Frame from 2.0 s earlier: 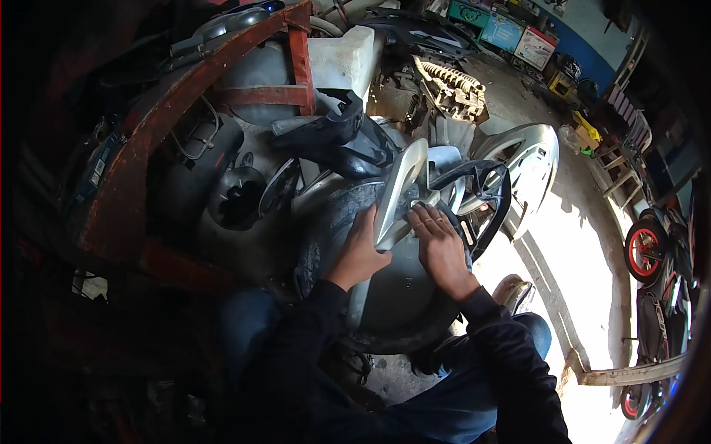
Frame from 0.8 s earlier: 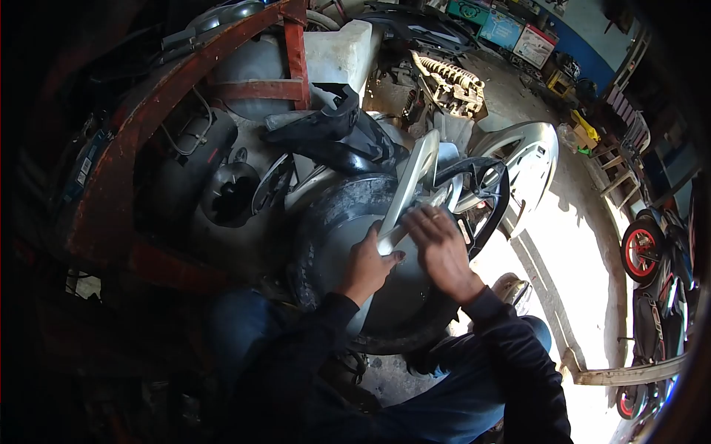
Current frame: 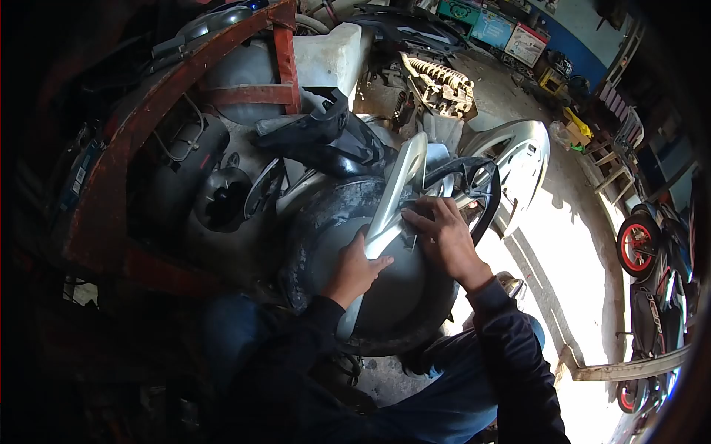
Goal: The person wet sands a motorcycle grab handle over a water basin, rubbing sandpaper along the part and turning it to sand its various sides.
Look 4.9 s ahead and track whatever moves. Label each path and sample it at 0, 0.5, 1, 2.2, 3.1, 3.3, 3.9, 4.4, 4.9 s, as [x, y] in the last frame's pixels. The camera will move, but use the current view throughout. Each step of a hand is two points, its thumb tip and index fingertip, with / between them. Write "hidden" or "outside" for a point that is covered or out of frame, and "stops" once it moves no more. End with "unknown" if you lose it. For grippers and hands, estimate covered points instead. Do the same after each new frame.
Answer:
small dark piece of sandpaper: [409, 212] [407, 215] [393, 227] [426, 207] [442, 207] [422, 216] [393, 225] [389, 213] [388, 203]
right hand: [428, 235]/[411, 211] [420, 234]/[407, 214] [405, 245]/[395, 228] [432, 230]/[421, 211] [450, 216]/[440, 204] [434, 235]/[423, 215] [404, 248]/[391, 229] [402, 246]/[388, 220] [399, 243]/[380, 219]

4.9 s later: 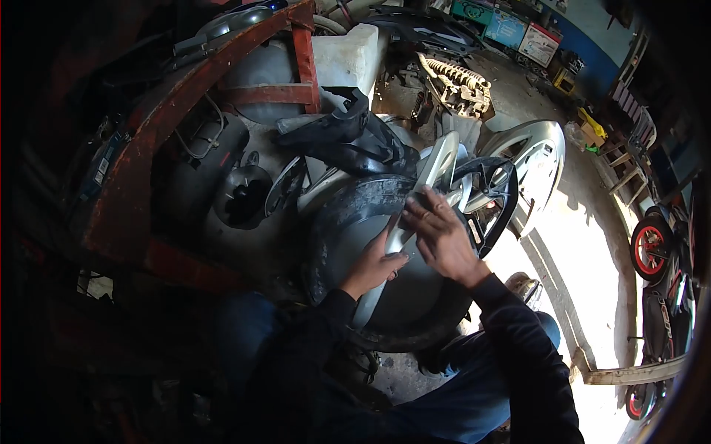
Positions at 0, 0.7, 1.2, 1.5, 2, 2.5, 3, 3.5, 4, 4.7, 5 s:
silver motorcycle grab handle: [400, 230] [376, 216] [386, 217] [399, 219] [411, 224] [408, 225] [399, 222] [403, 225] [406, 231] [403, 222] [400, 224]
small dark piece of sandpaper: [412, 200] [403, 193] [395, 187] [422, 190] [430, 192] [433, 188] [426, 181] [420, 188] [438, 177] [403, 210] [421, 182]
left hand: [403, 259]/[396, 218] [381, 242]/[376, 222] [391, 239]/[390, 221] [395, 245]/[385, 226] [397, 249]/[386, 228] [390, 251]/[383, 228] [382, 251]/[369, 231] [386, 258]/[377, 233] [385, 267]/[374, 243] [390, 257]/[381, 230] [385, 255]/[376, 234]
right hand: [422, 239]/[405, 215] [395, 292]/[394, 284] [410, 201]/[398, 186] [427, 218]/[419, 191] [435, 221]/[427, 192] [432, 220]/[430, 194] [431, 208]/[425, 183] [429, 216]/[420, 190] [438, 205]/[438, 179] [419, 231]/[414, 203] [428, 209]/[424, 184]

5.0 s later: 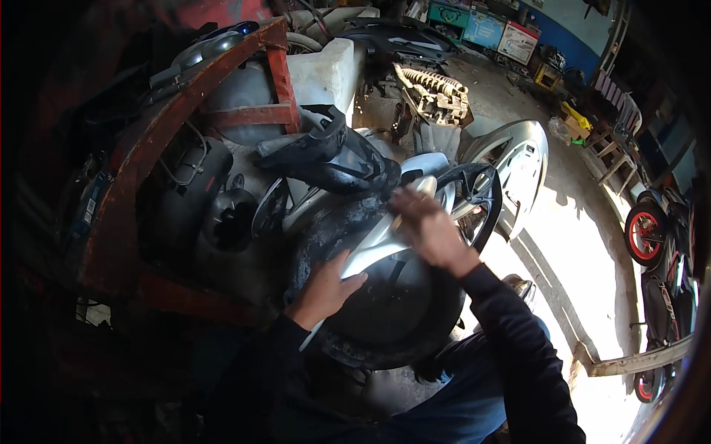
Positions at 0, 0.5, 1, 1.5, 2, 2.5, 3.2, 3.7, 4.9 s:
silver motorcycle grab handle: [377, 243] [379, 244] [378, 244] [379, 244] [375, 242] [386, 246] [404, 271] stops
small dark piece of sandpaper: [394, 200] [397, 192] [387, 211] [400, 196] [382, 218] [406, 200] [415, 254] [418, 253] [416, 248]
left hand: [364, 275]/[354, 254] [368, 276]/[358, 254] [367, 277]/[356, 257] [370, 278]/[361, 253] [370, 274]/[361, 255] [380, 276]/[364, 241] [392, 304]/[377, 274] [392, 307]/[376, 275] [390, 302]/[373, 266]
right hand: [404, 226]/[397, 202] [403, 223]/[397, 197] [400, 242]/[387, 222] [408, 218]/[400, 201] [394, 244]/[385, 222] [414, 233]/[405, 207] [424, 277]/[414, 263] [429, 274]/[419, 260] [418, 266]/[417, 254]

